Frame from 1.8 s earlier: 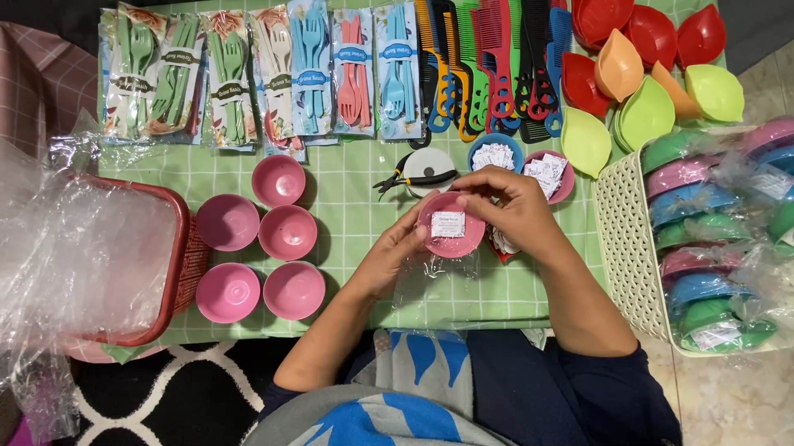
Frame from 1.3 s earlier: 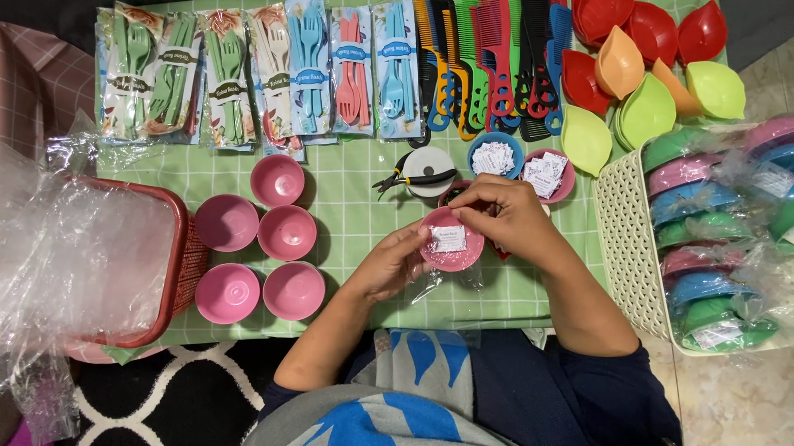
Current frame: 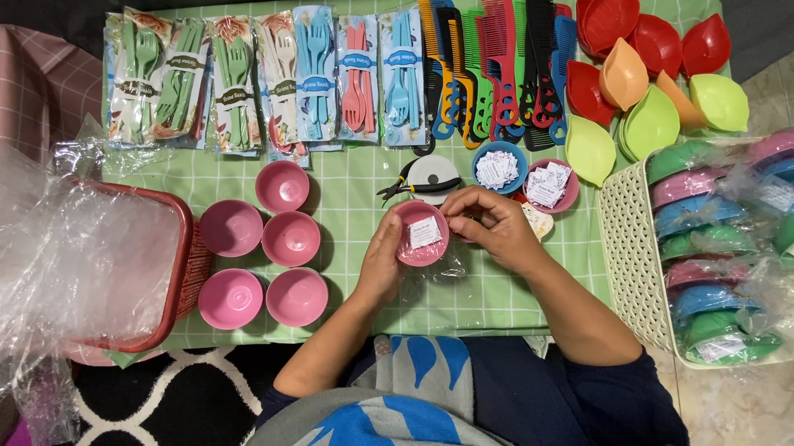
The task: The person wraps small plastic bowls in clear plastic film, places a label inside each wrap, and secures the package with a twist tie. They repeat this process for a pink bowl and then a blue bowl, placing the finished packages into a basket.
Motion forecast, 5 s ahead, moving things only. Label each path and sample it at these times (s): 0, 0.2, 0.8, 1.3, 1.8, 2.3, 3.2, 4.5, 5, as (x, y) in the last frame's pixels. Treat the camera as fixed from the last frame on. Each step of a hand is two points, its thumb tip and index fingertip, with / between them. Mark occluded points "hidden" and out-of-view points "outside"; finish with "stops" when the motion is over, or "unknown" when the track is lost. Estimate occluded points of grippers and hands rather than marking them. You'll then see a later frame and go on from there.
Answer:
pink bowl with label in clear plastic wrap: (419, 233) (423, 240) (427, 249) (452, 243) (456, 245) (438, 273) (443, 280) (443, 282) (439, 273)
left hand: (395, 219)/(414, 203) (393, 219)/(422, 207) (385, 216)/(433, 217) (412, 233)/(421, 224) (421, 240)/(421, 238) (412, 236)/(415, 236) (430, 243)/(454, 230) (431, 242)/(452, 250) (448, 270)/(455, 226)
right hand: (446, 224)/(447, 217) (443, 224)/(449, 225) (442, 241)/(440, 236) (462, 219)/(462, 217) (463, 214)/(461, 214) (452, 244)/(445, 231) (441, 256)/(435, 257) (446, 255)/(443, 238) (483, 202)/(484, 173)

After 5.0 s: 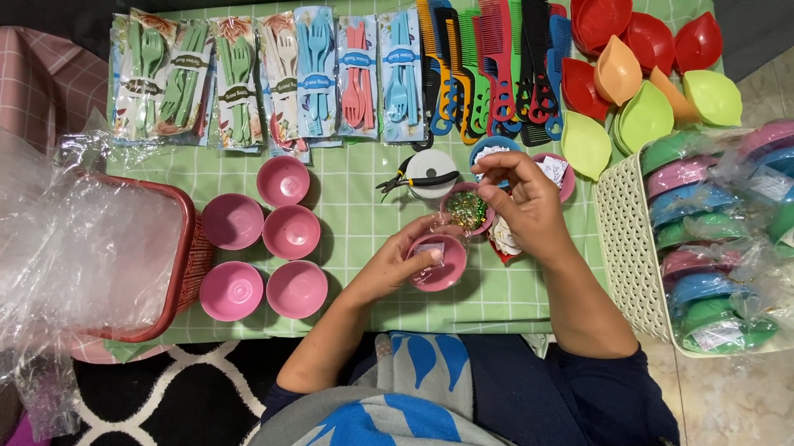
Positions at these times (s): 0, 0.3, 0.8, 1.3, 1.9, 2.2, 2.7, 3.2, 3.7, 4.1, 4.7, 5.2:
pink bowl with label in clear plastic wrap: (437, 261) (435, 247) (439, 248) (453, 255) (453, 252) (451, 247) (434, 259) (441, 266) (438, 265) (435, 268) stops
left hand: (445, 258)/(452, 215) (440, 246)/(436, 195) (419, 226)/(444, 212) (452, 252)/(452, 225) (420, 228)/(453, 226) (405, 220)/(429, 213) (417, 230)/(437, 230) (439, 239)/(454, 234) (437, 239)/(441, 237) (436, 237)/(436, 223) (445, 237)/(448, 239) (448, 247)/(448, 253)
right hand: (479, 189)/(480, 161) (459, 202)/(456, 198) (486, 182)/(469, 200) (481, 187)/(475, 199) (487, 191)/(482, 192) (485, 190)/(481, 192) (473, 195)/(471, 176) (461, 227)/(455, 222) (466, 223)/(454, 225) (463, 221)/(455, 233) (458, 230)/(445, 220) (462, 245)/(454, 239)

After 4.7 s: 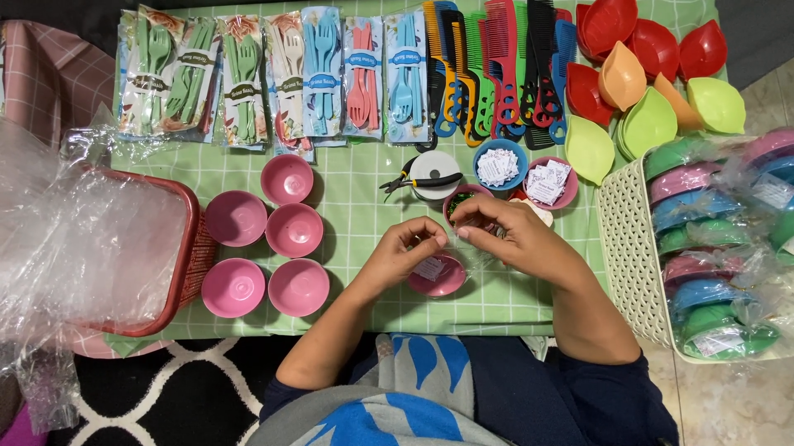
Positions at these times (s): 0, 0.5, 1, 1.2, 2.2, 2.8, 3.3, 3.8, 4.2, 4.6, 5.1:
pink bowl with label in clear plastic wrap: (437, 273) (439, 274) (439, 274) (439, 266) (446, 253) (450, 252) (434, 254) (437, 256) (433, 256) (439, 263) (440, 254)
left hand: (448, 239)/(450, 241) (450, 248)/(450, 255) (446, 249)/(448, 254) (442, 238)/(441, 220) (437, 231)/(434, 228) (426, 234)/(421, 231) (417, 225)/(420, 232) (429, 236)/(433, 214) (428, 240)/(421, 219) (426, 240)/(426, 232) (431, 237)/(428, 224)
right hand: (462, 232)/(449, 221) (465, 247)/(457, 240) (464, 237)/(457, 239) (464, 233)/(461, 233) (451, 241)/(446, 228) (433, 242)/(435, 230) (426, 237)/(426, 237) (437, 227)/(432, 220) (438, 226)/(431, 214) (441, 227)/(438, 224) (433, 229)/(430, 226)

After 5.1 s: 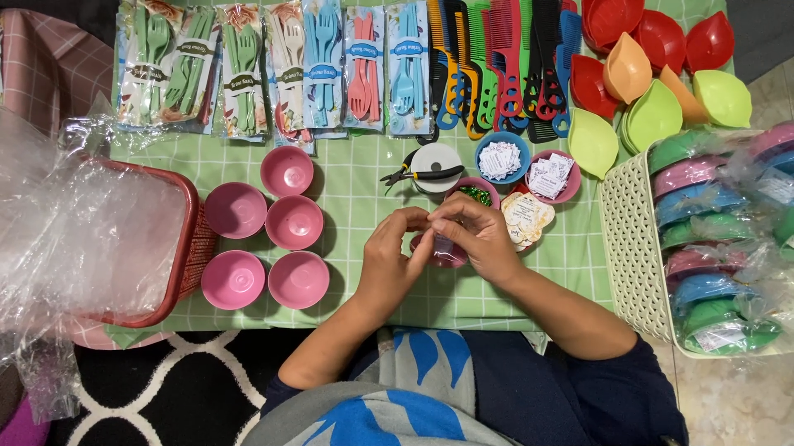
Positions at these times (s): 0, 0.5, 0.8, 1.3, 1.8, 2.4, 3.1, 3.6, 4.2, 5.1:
pink bowl with label in clear plastic wrap: (440, 248) (451, 246) (451, 246) (435, 238) (427, 246) (426, 244) (442, 240) (447, 241) (417, 264) (417, 255)
left hand: (432, 230)/(429, 218) (441, 231)/(436, 221) (445, 232)/(438, 225) (417, 224)/(413, 223) (416, 212)/(416, 217) (415, 225)/(423, 212) (427, 229)/(435, 214) (436, 247)/(426, 207) (424, 226)/(433, 226) (416, 222)/(418, 219)
right hand: (433, 222)/(431, 219) (445, 216)/(450, 211) (456, 213)/(463, 209) (426, 228)/(428, 220) (426, 227)/(426, 225) (438, 224)/(437, 215) (454, 205)/(445, 210) (470, 194)/(454, 207) (452, 233)/(446, 209) (466, 206)/(453, 208)

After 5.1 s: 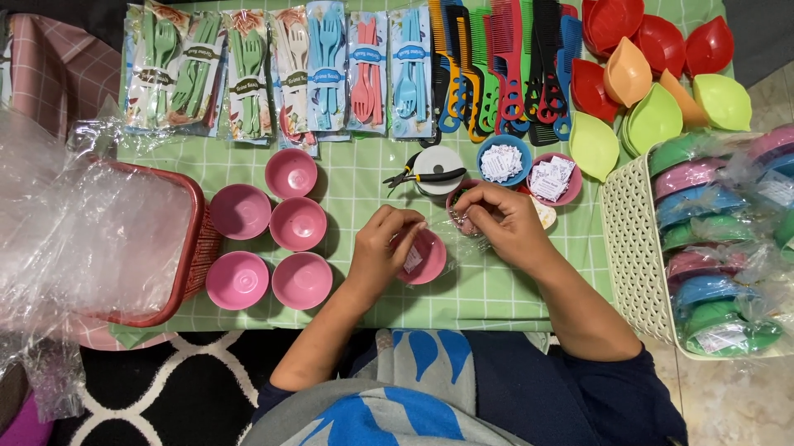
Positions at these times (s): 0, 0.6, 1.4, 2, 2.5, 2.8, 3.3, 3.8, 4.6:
pink bowl with label in clear plastic wrap: (421, 256) (429, 266) (437, 253) (440, 243) (455, 242) (454, 243) (453, 228) (444, 218) (445, 218)
left hand: (420, 224)/(422, 220) (441, 240)/(446, 238) (443, 237)/(447, 247) (432, 203)/(443, 206) (455, 192)/(461, 198) (456, 194)/(462, 200) (446, 186)/(463, 186) (432, 197)/(435, 192) (448, 196)/(452, 197)
right hand: (470, 208)/(456, 210) (464, 225)/(450, 234) (454, 236)/(445, 234) (456, 205)/(450, 201) (468, 183)/(458, 176) (470, 187)/(457, 190) (476, 176)/(456, 157) (470, 160)/(456, 174) (458, 183)/(447, 189)

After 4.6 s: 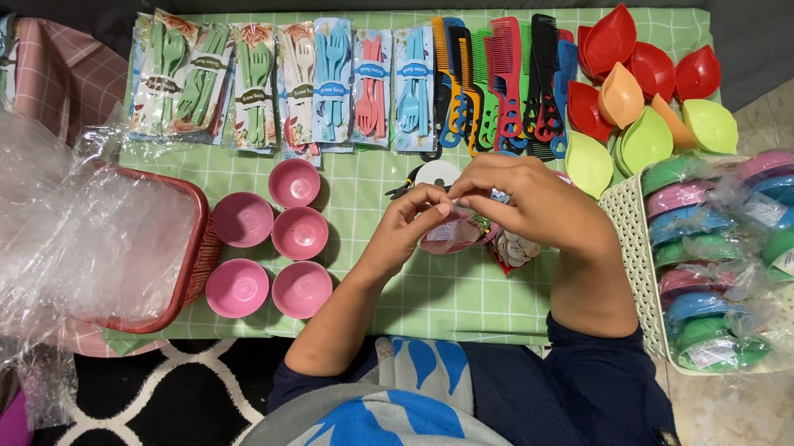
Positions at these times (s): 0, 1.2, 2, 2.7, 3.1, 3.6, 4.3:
pink bowl with label in clear plastic wrap: (449, 230) (449, 221) (447, 199) (450, 225) (446, 230) (451, 228) (455, 225)
left hand: (452, 209)/(455, 210) (461, 210)/(453, 201) (422, 190)/(422, 189) (433, 196)/(435, 193) (440, 201)/(441, 192) (442, 199)/(440, 198) (450, 205)/(455, 198)
right hand: (464, 198)/(452, 203) (468, 196)/(466, 202) (459, 204)/(460, 116) (445, 198)/(445, 190) (446, 196)/(450, 190) (458, 196)/(461, 192) (470, 197)/(466, 195)

